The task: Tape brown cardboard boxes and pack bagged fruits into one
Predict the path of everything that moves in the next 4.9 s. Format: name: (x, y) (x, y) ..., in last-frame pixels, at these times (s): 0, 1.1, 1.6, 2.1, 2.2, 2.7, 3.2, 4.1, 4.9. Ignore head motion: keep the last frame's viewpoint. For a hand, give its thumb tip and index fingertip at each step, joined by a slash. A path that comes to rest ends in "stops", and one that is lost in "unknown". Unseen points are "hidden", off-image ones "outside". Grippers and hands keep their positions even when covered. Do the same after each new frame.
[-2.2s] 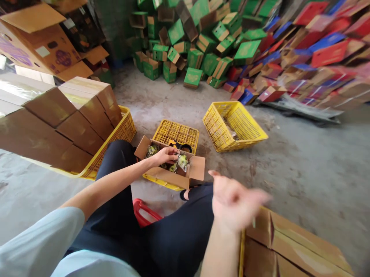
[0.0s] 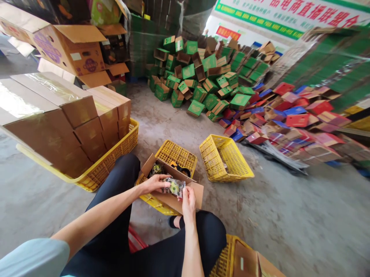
green fruit in clear bag: (175, 187) (172, 188) (170, 186) (171, 189) (172, 187) (172, 187) (172, 188) (169, 175) (169, 181)
left hand: (171, 184)/(173, 178) (169, 186)/(171, 176) (169, 191)/(173, 175) (170, 182)/(172, 179) (169, 186)/(171, 179) (169, 192)/(173, 174) (170, 190)/(173, 180) (165, 171)/(166, 168) (171, 183)/(173, 177)
right hand: (185, 186)/(183, 188) (178, 192)/(177, 194) (177, 190)/(178, 186) (176, 192)/(177, 194) (177, 192)/(177, 193) (178, 189)/(178, 185) (177, 190)/(177, 186) (184, 189)/(183, 188) (193, 186)/(193, 196)

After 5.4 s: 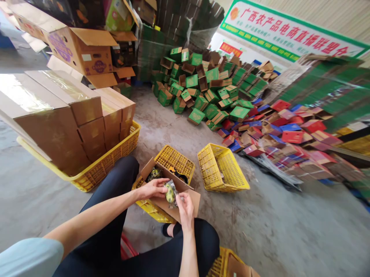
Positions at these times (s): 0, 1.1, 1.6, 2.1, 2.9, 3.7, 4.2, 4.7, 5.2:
green fruit in clear bag: (171, 194) (168, 190) (169, 191) (172, 191) (171, 194) (171, 194) (176, 188) (172, 189) (172, 195)
left hand: (167, 191)/(171, 180) (166, 179)/(164, 183) (167, 183)/(168, 184) (167, 183)/(170, 183) (167, 196)/(169, 180) (168, 185)/(164, 185) (163, 174)/(166, 178) (166, 187)/(166, 181) (168, 187)/(167, 189)

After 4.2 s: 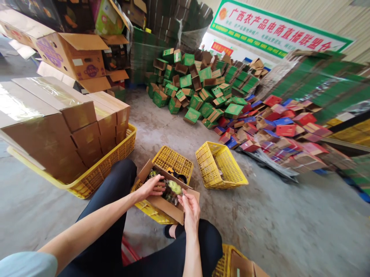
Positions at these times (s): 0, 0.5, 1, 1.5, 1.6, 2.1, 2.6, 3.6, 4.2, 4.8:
green fruit in clear bag: (175, 188) (170, 189) (171, 195) (169, 193) (169, 193) (172, 192) (172, 191) (170, 194) (169, 192) (167, 185)
left hand: (161, 174)/(164, 178) (164, 187)/(164, 181) (166, 187)/(165, 189) (165, 182)/(164, 189) (165, 182)/(165, 188) (165, 185)/(163, 189) (165, 184)/(164, 185) (166, 191)/(167, 189) (166, 185)/(167, 185) (164, 183)/(162, 186)
right hand: (183, 195)/(183, 195) (182, 196)/(180, 195) (180, 196)/(180, 197) (181, 195)/(182, 196) (182, 195)/(182, 196) (183, 196)/(184, 197) (183, 195)/(183, 196) (180, 196)/(179, 194) (175, 196)/(175, 189) (188, 194)/(184, 191)

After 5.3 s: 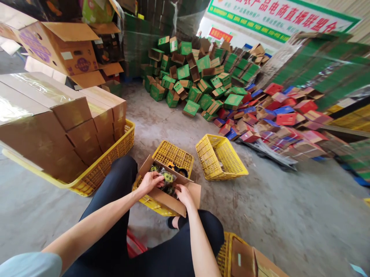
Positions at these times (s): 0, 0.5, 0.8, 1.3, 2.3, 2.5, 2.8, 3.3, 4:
green fruit in clear bag: (172, 190) (177, 187) (185, 189) (173, 192) (169, 191) (171, 193) (170, 192) (169, 187) (170, 186)
left hand: (165, 176)/(163, 179) (165, 175)/(166, 179) (171, 193)/(174, 186) (170, 196)/(174, 182) (169, 189)/(171, 184) (169, 188)/(171, 186) (168, 183)/(171, 186) (166, 179)/(169, 179) (167, 188)/(168, 175)
right hand: (175, 191)/(174, 185) (182, 191)/(181, 185) (189, 193)/(193, 187) (182, 193)/(178, 190) (177, 190)/(175, 185) (181, 188)/(178, 189) (182, 187)/(178, 190) (177, 189)/(178, 183) (178, 189)/(182, 182)

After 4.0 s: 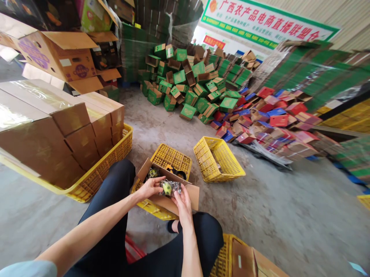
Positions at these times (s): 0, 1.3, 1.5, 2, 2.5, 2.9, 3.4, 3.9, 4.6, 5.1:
green fruit in clear bag: (169, 188) (168, 188) (168, 190) (169, 190) (169, 189) (169, 188) (180, 193) (167, 187) (178, 192) (174, 188)
left hand: (166, 190)/(166, 177) (168, 193)/(170, 190) (168, 194)/(170, 186) (168, 196)/(170, 188) (164, 192)/(167, 183) (165, 187)/(166, 174) (162, 181)/(162, 173) (160, 185)/(164, 181) (164, 192)/(168, 188) (170, 190)/(178, 182)
right hand: (176, 191)/(180, 183) (174, 191)/(176, 186) (174, 191)/(174, 185) (175, 191)/(175, 190) (176, 192)/(175, 188) (176, 193)/(177, 189) (184, 192)/(182, 190) (171, 191)/(169, 185) (188, 192)/(183, 190) (178, 189)/(177, 178)

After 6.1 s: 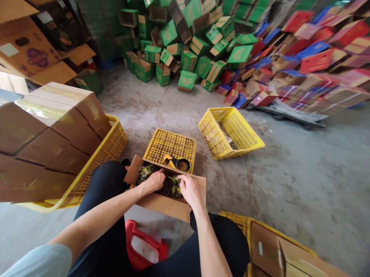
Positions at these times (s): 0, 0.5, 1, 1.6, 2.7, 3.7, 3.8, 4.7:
left hand: (160, 182)/(163, 182) (162, 183)/(163, 184) (161, 184)/(160, 185) (165, 176)/(169, 175) (159, 190)/(161, 193) (162, 186)/(163, 186) (161, 186)/(164, 185) (172, 175)/(173, 176)
right hand: (183, 180)/(176, 178) (182, 183)/(177, 178) (180, 182)/(176, 178) (182, 181)/(177, 172) (194, 182)/(188, 178) (178, 188)/(169, 185) (176, 190)/(167, 187) (176, 179)/(176, 176)

